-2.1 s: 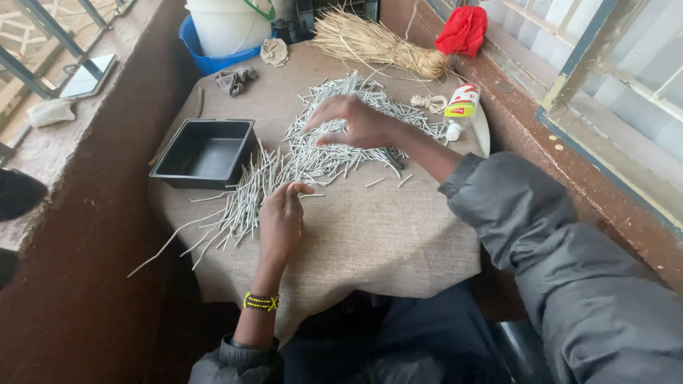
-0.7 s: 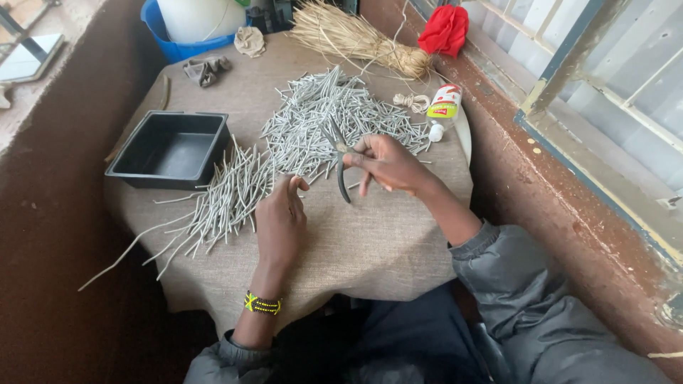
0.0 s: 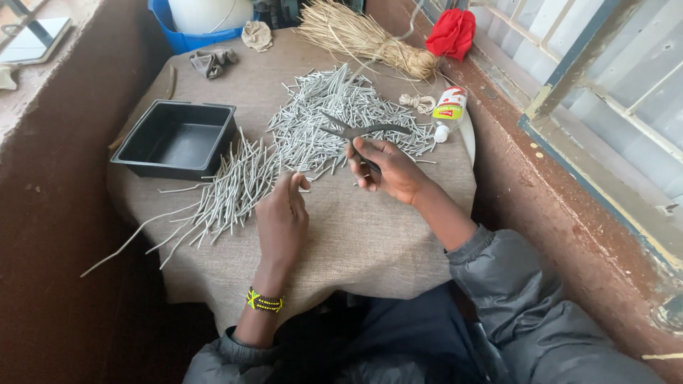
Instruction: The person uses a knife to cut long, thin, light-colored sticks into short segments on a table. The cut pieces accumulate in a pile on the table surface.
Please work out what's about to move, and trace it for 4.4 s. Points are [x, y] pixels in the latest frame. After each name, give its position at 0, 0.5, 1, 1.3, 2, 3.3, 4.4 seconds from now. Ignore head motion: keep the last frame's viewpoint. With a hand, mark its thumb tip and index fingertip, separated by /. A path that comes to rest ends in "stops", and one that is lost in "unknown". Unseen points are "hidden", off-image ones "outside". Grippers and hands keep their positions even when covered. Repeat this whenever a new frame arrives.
dark-handled pliers: [353, 134] [342, 146] [343, 160] [345, 151] [349, 142] [349, 142] [341, 140]
long thin light-colored stick: [357, 73] [369, 86] [386, 80] [327, 154] [339, 154] [336, 158] [349, 100]
left hand: [294, 178]/[306, 189] [305, 185]/[307, 190] [311, 186]/[298, 203] [321, 182]/[299, 206] [336, 146]/[347, 130] [300, 191]/[302, 196] [341, 131]/[344, 166]
right hand: [357, 137]/[350, 154] [342, 154]/[328, 155] [339, 174]/[322, 165] [350, 171]/[321, 155] [345, 155]/[345, 169] [346, 157]/[343, 165] [334, 157]/[349, 176]

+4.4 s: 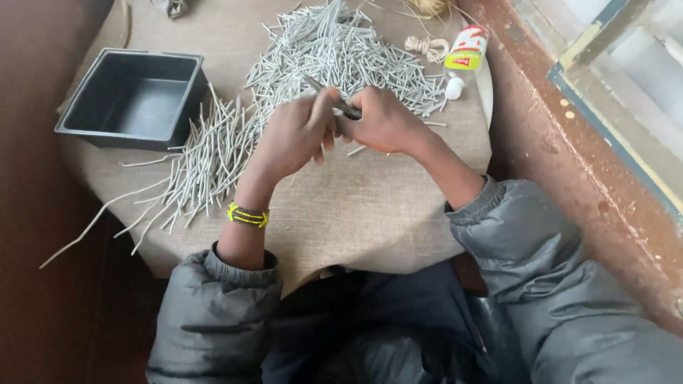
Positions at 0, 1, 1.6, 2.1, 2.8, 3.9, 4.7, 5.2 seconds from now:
dark-handled pliers: [335, 101] [323, 105] [320, 106] [317, 101] [317, 99] [315, 106] [319, 128] [327, 129]
long thin light-colored stick: [344, 48] [349, 19] [369, 34] [368, 29] [370, 24] [332, 23] [342, 0] outside
left hand: [334, 90]/[339, 133] [304, 99]/[312, 127] [314, 116]/[318, 142] [316, 115]/[317, 133] [313, 120]/[316, 138] [308, 126]/[316, 142] [224, 122]/[227, 129] [345, 80]/[342, 78]
right hand: [327, 122]/[345, 144] [328, 125]/[338, 142] [315, 131]/[334, 142] [312, 116]/[335, 134] [323, 120]/[351, 139] [318, 126]/[347, 140] [338, 143]/[342, 151] [341, 138]/[350, 143]

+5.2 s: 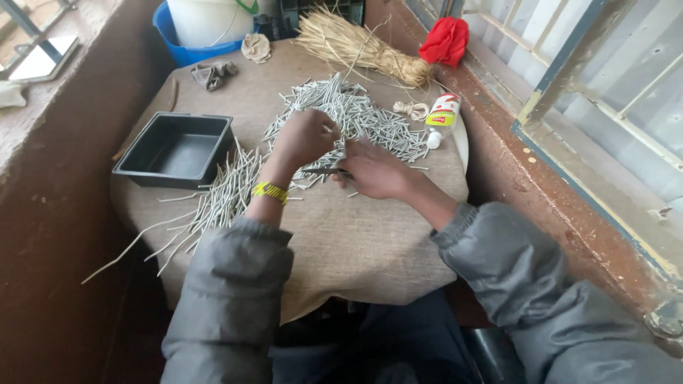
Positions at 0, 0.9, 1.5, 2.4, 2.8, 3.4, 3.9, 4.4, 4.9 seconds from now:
dark-handled pliers: [328, 171] [351, 142] [349, 166] [325, 163] [329, 163] [326, 164] [328, 161] stops
long thin light-colored stick: [350, 73] [329, 96] [330, 94] [322, 106] [328, 96] [335, 91] [334, 78] [345, 90] [362, 72]
left hand: [342, 133]/[340, 131] [298, 142]/[303, 183] [281, 143]/[287, 193] [290, 144]/[295, 197] [300, 142]/[317, 188] [303, 140]/[296, 193] [306, 139]/[297, 189] [305, 141]/[295, 191] [279, 167]/[262, 193]
right hand: [339, 177]/[347, 182] [363, 170]/[371, 174] [359, 177]/[360, 178] [320, 177]/[329, 185] [313, 181]/[331, 186] [321, 179]/[343, 187] [310, 173]/[341, 193] [326, 178]/[353, 187] [327, 171]/[346, 191]

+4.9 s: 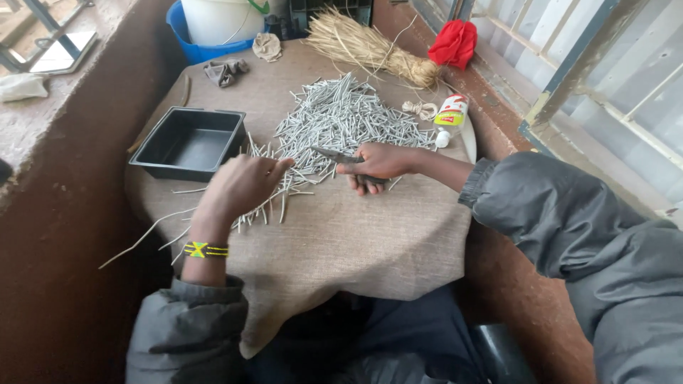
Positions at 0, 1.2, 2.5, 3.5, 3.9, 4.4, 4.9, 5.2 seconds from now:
dark-handled pliers: [340, 159] [375, 151] [356, 150] [334, 144] [331, 144] [336, 146] [337, 145] [330, 142]
long thin light-colored stick: [374, 73] [360, 101] [363, 110] [370, 109] [366, 105] [362, 101] [382, 96] [382, 96]
left hand: [291, 163]/[272, 189] [306, 139]/[314, 139] [289, 149]/[317, 153] [309, 125]/[317, 169] [310, 130]/[320, 172] [308, 129]/[322, 173] [306, 132]/[318, 176] [303, 134]/[317, 177]
right hand: [337, 169]/[355, 189] [353, 146]/[371, 175] [347, 158]/[359, 184] [325, 163]/[337, 180] [321, 162]/[344, 175] [322, 158]/[329, 177] [328, 160]/[340, 172] [319, 147]/[334, 167]

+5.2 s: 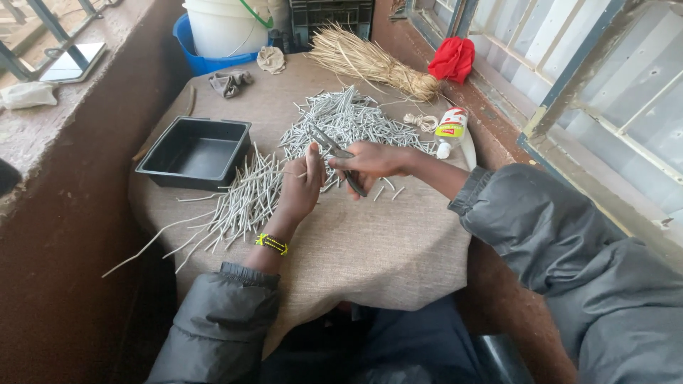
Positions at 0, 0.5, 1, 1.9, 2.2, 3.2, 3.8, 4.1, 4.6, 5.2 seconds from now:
dark-handled pliers: [337, 153] [340, 159] [339, 158] [341, 156] [346, 158] [381, 147] [367, 169] [353, 167] [350, 158] [349, 155]
long thin light-colored stick: [388, 106] [388, 106] [388, 106] [388, 106] [388, 106] [392, 128] [338, 140] [335, 142] [352, 111] [353, 99]
short light-colored stick segment: [304, 175] [311, 183] [307, 179] [302, 175] [283, 171] hidden hidden hidden hidden hidden
left hand: [312, 145]/[325, 186] [323, 152]/[331, 192] [313, 148]/[327, 187] [304, 147]/[327, 186] [303, 145]/[310, 185] [354, 164]/[345, 148] [270, 105]/[305, 140] [275, 114]/[308, 154] [339, 145]/[330, 171] [344, 149]/[332, 175]
right hand: [327, 157]/[341, 177] [331, 177]/[354, 189] [328, 180]/[340, 191] [330, 167]/[332, 190] [337, 169]/[331, 187] [371, 147]/[370, 171] [359, 178]/[363, 200] [341, 173]/[341, 190] [334, 170]/[350, 184] [347, 174]/[359, 184]

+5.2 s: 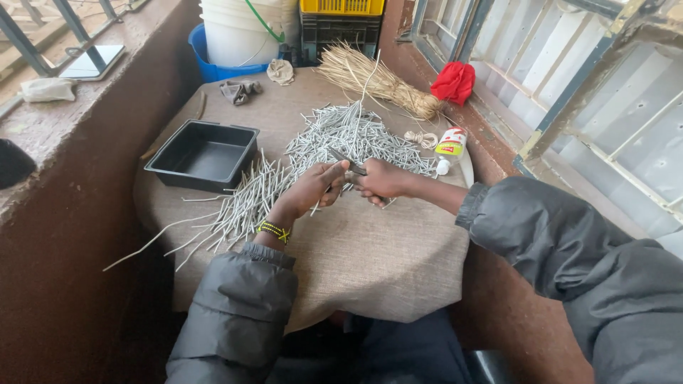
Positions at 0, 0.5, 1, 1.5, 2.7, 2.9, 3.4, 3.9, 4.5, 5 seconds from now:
dark-handled pliers: [351, 166] [356, 168] [349, 158] [353, 166] [359, 172] [361, 168] [409, 176] [383, 174] [350, 176] [349, 165]
long thin light-colored stick: [359, 113] [370, 115] [357, 101] [367, 111] [357, 101] [357, 101] [357, 123] [339, 146] [320, 165] [327, 169]
left hand: [347, 160]/[334, 184] [349, 162]/[336, 186] [344, 153]/[335, 180] [348, 161]/[337, 186] [279, 177]/[256, 186] [281, 171]/[264, 171] [377, 165]/[356, 163] [326, 136]/[318, 155] [298, 142]/[302, 176] [329, 142]/[321, 169]
right hand: [349, 184]/[360, 195] [353, 185]/[366, 198] [343, 185]/[355, 186] [352, 178]/[371, 192] [348, 179]/[351, 199] [352, 175]/[354, 200] [392, 181]/[392, 198] [377, 191]/[377, 199] [349, 186]/[346, 193] [343, 175]/[347, 185]

